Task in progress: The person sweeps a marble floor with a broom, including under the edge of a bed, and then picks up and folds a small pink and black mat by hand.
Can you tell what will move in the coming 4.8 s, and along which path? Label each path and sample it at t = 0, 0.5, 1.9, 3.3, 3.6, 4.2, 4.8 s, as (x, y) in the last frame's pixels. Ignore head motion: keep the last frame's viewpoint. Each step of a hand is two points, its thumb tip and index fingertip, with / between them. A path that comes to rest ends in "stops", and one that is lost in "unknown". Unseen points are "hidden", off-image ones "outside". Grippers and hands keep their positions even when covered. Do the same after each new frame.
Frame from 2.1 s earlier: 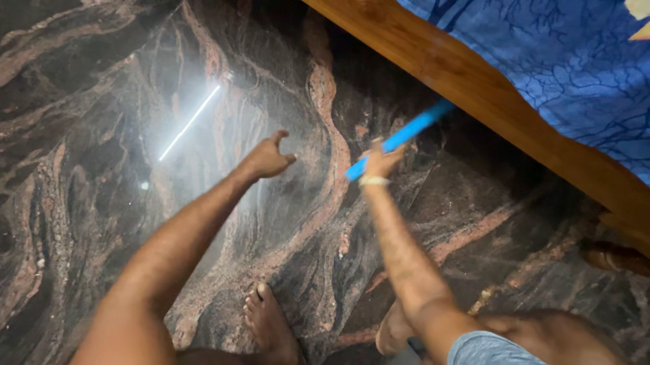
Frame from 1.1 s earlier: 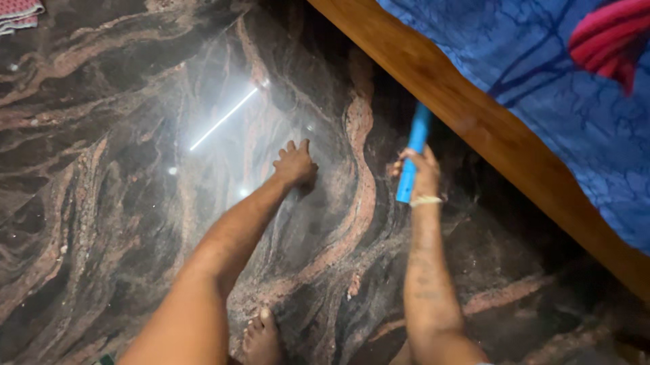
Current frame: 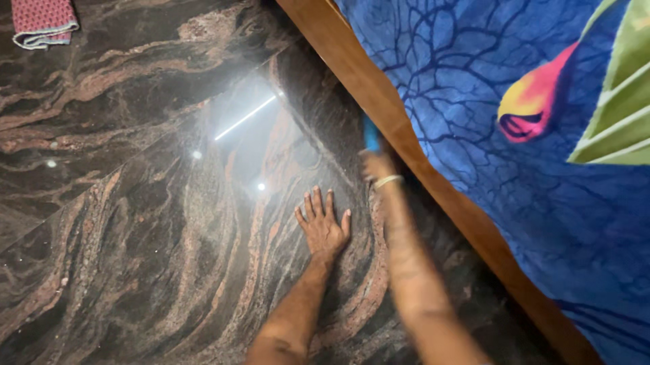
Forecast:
grass broom with blue handle: (372, 132) hidden (361, 103) (196, 137) (186, 187) (133, 197) (112, 257)
left hand: (347, 211)/(328, 190) (344, 210)/(324, 188) (345, 218)/(324, 194) (284, 210)/(287, 214) (233, 250)/(225, 253) (214, 294)/(208, 294) (178, 322)/(174, 325)
right hand: (349, 156)/(354, 149) (436, 170)/(445, 166) (353, 166)/(359, 151) (287, 283)/(290, 246) (258, 320)/(254, 292) (285, 239)/(281, 228) (275, 240)/(269, 233)

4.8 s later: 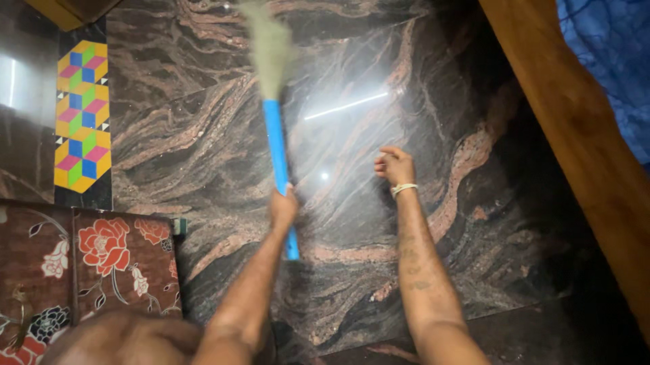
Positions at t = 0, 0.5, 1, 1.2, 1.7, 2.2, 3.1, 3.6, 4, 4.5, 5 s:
grass broom with blue handle: (272, 114) (353, 88) (371, 159) (313, 151) (406, 217) (327, 172) (239, 172) (328, 146) (432, 138) (271, 119) (186, 33)
left hand: (290, 183)/(282, 189) (369, 211)/(356, 194) (335, 166)/(329, 167) (319, 154)/(315, 158) (352, 154)/(333, 133) (381, 163)/(364, 137) (348, 141)/(328, 120) (367, 146)/(348, 124) (402, 206)/(398, 212) (249, 183)/(238, 199) (207, 122)/(200, 132)
right hand: (384, 155)/(380, 149) (349, 159)/(361, 151) (356, 206)/(357, 208) (319, 197)/(318, 192) (453, 239)/(456, 225) (380, 181)/(380, 172) (274, 186)/(283, 176) (360, 189)/(364, 176) (421, 171)/(414, 177) (361, 175)/(360, 170) (358, 188)/(359, 183)

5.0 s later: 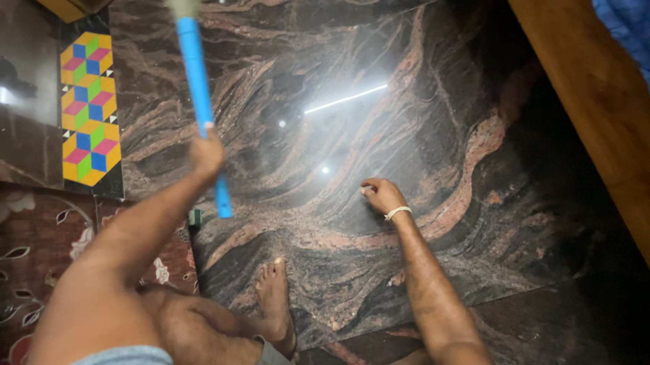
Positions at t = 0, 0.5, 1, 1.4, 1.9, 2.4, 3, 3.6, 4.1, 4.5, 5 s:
grass broom with blue handle: (189, 35) (303, 158) (212, 137) (111, 41) (165, 18) outside (268, 8) outside (384, 36) (316, 12) (283, 77)
left hand: (211, 125)/(204, 135) (284, 240)/(282, 259) (231, 202)/(230, 215) (184, 113)/(177, 123) (257, 56)/(256, 73) (305, 69)/(302, 85) (346, 85)/(334, 97) (363, 91)/(360, 104) (343, 103)/(336, 117) (336, 81)/(334, 89) (336, 96)/(320, 84)
right hand: (363, 190)/(364, 185) (360, 189)/(360, 182) (352, 184)/(350, 179) (353, 184)/(353, 177) (345, 159)/(353, 140) (332, 127)/(351, 97) (351, 136)/(352, 111) (397, 124)/(406, 112) (375, 140)/(381, 138) (351, 145)/(353, 129) (305, 192)/(308, 178)

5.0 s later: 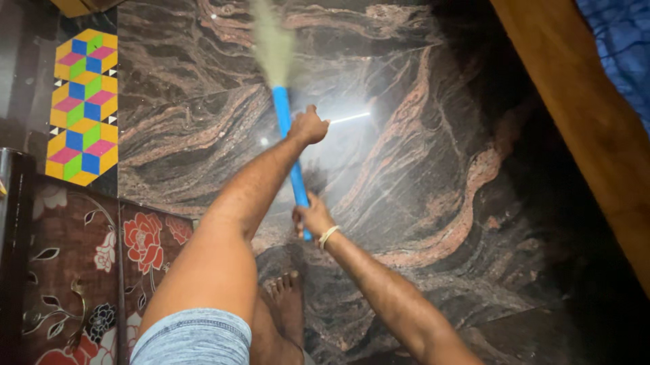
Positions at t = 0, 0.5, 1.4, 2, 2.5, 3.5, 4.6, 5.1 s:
grass broom with blue handle: (281, 99) (438, 73) (425, 43) (274, 97) (400, 101) (439, 84) (380, 50) outside
left hand: (330, 121)/(314, 109) (304, 117)/(287, 100) (313, 121)/(299, 99) (311, 130)/(297, 113) (308, 120)/(291, 96) (295, 119)/(279, 89) (319, 151)/(307, 134) (324, 152)/(318, 139)
right hand: (296, 211)/(299, 198) (391, 162)/(396, 160) (398, 149)/(403, 148) (316, 196)/(315, 185) (361, 203)/(373, 194) (390, 178)/(399, 171) (407, 145)/(410, 124) (425, 81)/(433, 68)

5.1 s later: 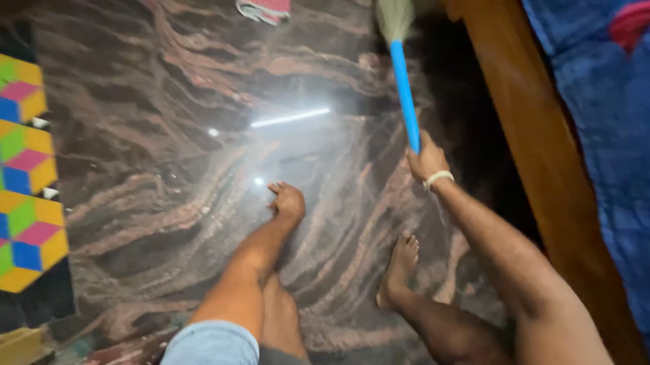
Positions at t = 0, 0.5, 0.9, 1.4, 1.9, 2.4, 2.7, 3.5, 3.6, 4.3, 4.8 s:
grass broom with blue handle: (397, 53) (342, 81) (336, 84) (348, 93) stops
pink and black woven mat: (265, 8) (265, 8) (265, 8) (265, 8) (249, 12) (239, 16) (247, 18) (197, 91) (192, 108) (188, 83) (189, 89)
left hand: (290, 202)/(284, 186) (283, 205)/(274, 191) (263, 177)/(250, 164) (270, 165)/(248, 161) (265, 166)/(239, 160) (264, 159)/(239, 155) (268, 165)/(240, 161) (158, 79)/(153, 89) (156, 68)/(159, 80) (33, 42)/(51, 38) outside
right hand: (411, 151)/(419, 137) (330, 192)/(348, 154) (319, 174)/(323, 170) (289, 73)/(292, 54) (266, 30)/(263, 15) (245, 38)/(245, 41) outside (221, 44)/(227, 10) (204, 107)/(204, 32) (264, 25)/(263, 26) outside

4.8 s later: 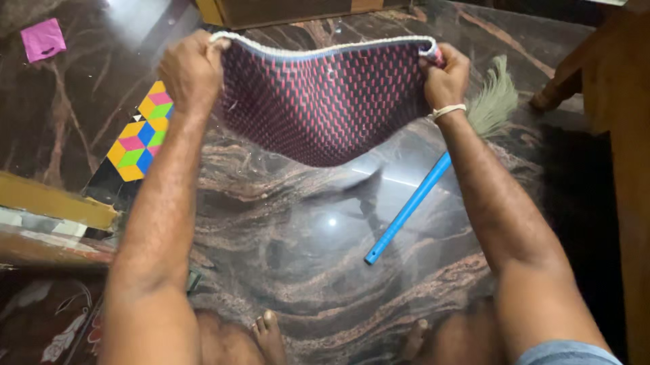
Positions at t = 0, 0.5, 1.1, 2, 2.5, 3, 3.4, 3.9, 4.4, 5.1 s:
pink and black woven mat: (323, 101) (325, 86) (326, 128) (364, 126) (324, 91) (318, 106) (315, 136) (328, 118) (374, 94) (324, 138)
left hand: (208, 30)/(206, 37) outside/(196, 6) (321, 10)/(317, 17) (345, 98)/(342, 103) (316, 27)/(335, 31) (310, 42)/(321, 40) (313, 62)/(314, 50) (334, 50)/(330, 43) (272, 64)/(274, 70) (289, 70)/(275, 70)
right hand: (441, 56)/(438, 53) (457, 60)/(463, 49) (392, 134)/(373, 74) (325, 172)/(312, 151) (333, 99)/(337, 68) (351, 97)/(371, 43) (359, 117)/(353, 103) (357, 79)/(363, 58) (469, 1)/(471, 16) (408, 69)/(395, 66)

